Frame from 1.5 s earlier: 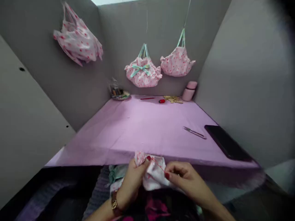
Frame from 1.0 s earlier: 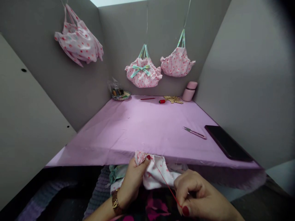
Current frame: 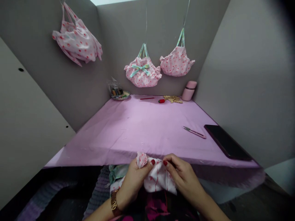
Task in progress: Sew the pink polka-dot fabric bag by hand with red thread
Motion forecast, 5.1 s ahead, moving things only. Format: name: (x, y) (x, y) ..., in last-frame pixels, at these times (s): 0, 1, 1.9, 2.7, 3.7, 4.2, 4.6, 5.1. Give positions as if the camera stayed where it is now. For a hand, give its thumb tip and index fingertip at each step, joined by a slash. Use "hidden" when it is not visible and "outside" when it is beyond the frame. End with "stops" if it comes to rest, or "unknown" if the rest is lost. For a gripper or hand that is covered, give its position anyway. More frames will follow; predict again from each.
left hand: (155, 161)/(154, 165) (154, 162)/(156, 166) (155, 164)/(155, 170) (158, 167)/(156, 169) (158, 167)/(156, 170) (152, 161)/(154, 165) stops
right hand: (166, 162)/(164, 167) (163, 166)/(156, 159) (163, 167)/(156, 167) (163, 168)/(161, 170) (161, 165)/(158, 168) unknown

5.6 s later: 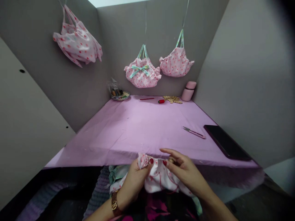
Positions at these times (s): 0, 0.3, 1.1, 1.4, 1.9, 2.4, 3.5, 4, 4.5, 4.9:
right hand: (164, 163)/(159, 154) (164, 162)/(163, 167) (162, 167)/(154, 164) (163, 166)/(154, 163) (162, 166)/(154, 161) (162, 165)/(155, 165) (163, 165)/(158, 168) (162, 166)/(156, 162) (162, 166)/(155, 166) (162, 166)/(158, 170)

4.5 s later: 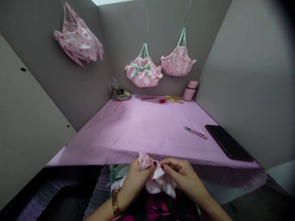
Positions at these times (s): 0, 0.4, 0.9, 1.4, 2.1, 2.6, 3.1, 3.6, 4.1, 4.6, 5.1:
needle with red thread: (159, 166) (160, 166) (160, 167) (159, 168) (157, 167) (164, 168) (170, 170) (158, 169) (167, 170) (158, 173) (166, 172)
right hand: (163, 165)/(156, 165) (163, 166)/(159, 170) (163, 166)/(161, 169) (161, 166)/(160, 169) (161, 167)/(155, 168) unknown

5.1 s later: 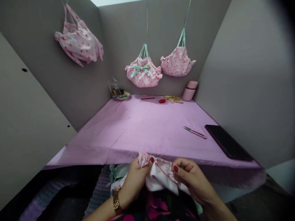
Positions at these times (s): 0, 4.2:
pink polka-dot fabric bag: (159, 174) (167, 177)
needle with red thread: (166, 171) (173, 174)
left hand: (153, 162)/(155, 165) (159, 166)/(157, 172)
right hand: (173, 167)/(174, 174) (190, 161)/(192, 169)

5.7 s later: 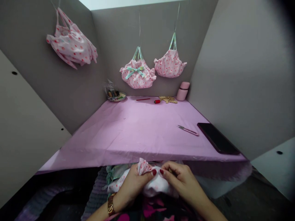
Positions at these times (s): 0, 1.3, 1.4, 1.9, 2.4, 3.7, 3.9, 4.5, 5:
needle with red thread: (159, 172) (159, 172) (159, 172) (158, 172) (160, 173) (160, 177) (160, 177) (160, 180) (159, 180)
right hand: (163, 169)/(162, 175) (165, 174)/(154, 169) (164, 174)/(154, 169) (165, 175)/(155, 170) (164, 174)/(158, 162) (162, 175)/(160, 181) (162, 174)/(161, 180) (160, 175)/(160, 179) (159, 173)/(159, 178)

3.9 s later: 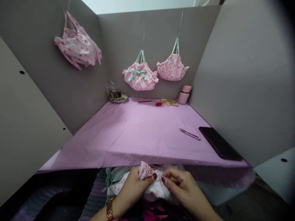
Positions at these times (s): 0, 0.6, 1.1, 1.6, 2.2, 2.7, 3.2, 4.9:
pink polka-dot fabric bag: (155, 186) (155, 187) (155, 188) (152, 178) (149, 182) (155, 179) stops
needle with red thread: (161, 181) (161, 183) (160, 184) (157, 172) (150, 168) (164, 168) (181, 167) (158, 173)
left hand: (156, 176)/(154, 179) (157, 176)/(155, 179) (157, 176)/(155, 180) (150, 166)/(151, 169) (151, 169)/(150, 171) (148, 169)/(149, 169) (148, 166)/(149, 166) (148, 163)/(149, 165)
right hand: (163, 178)/(162, 184) (162, 178)/(161, 183) (160, 177)/(160, 182) (163, 175)/(159, 167) (153, 169)/(147, 169) unknown

